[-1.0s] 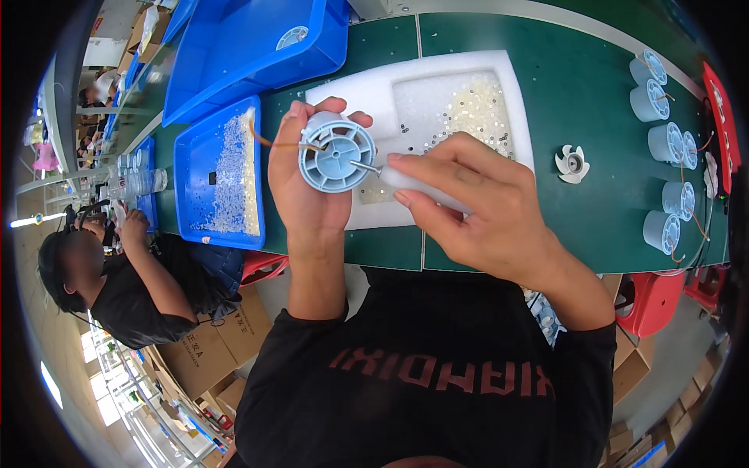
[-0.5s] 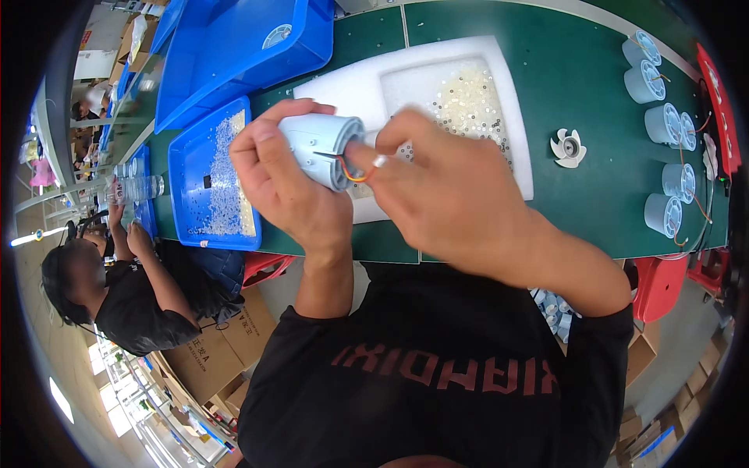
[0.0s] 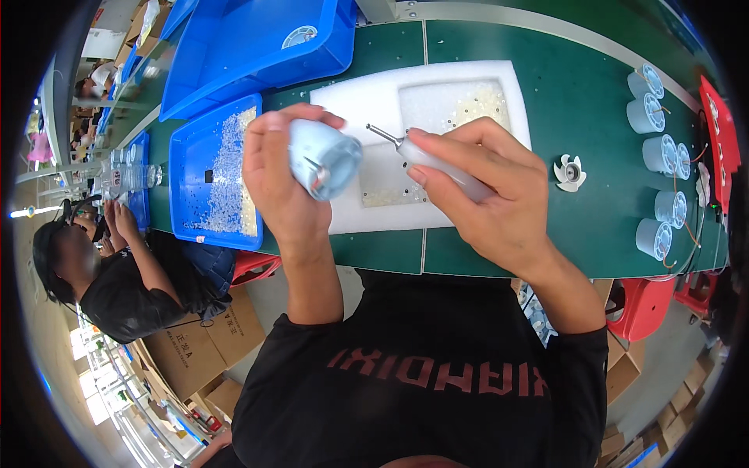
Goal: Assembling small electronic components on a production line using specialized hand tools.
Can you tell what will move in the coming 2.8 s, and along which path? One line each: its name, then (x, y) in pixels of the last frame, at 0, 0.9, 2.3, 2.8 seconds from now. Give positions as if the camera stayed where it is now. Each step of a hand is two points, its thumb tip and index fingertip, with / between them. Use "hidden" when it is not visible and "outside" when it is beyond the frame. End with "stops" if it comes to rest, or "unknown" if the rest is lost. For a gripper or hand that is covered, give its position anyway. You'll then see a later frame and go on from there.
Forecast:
light blue plastic motor housing: (323, 159) (372, 179) hidden hidden
white hand tool with metal tip: (435, 164) (443, 171) (581, 192) (607, 180)
small white fan impeller: (569, 173) (569, 173) (567, 170) (593, 170)
left hand: (275, 122)/(293, 119) (353, 129)/(363, 118) outside outside
right hand: (420, 177)/(416, 139) (429, 178)/(426, 141) (562, 189)/(583, 162) (585, 179)/(594, 160)

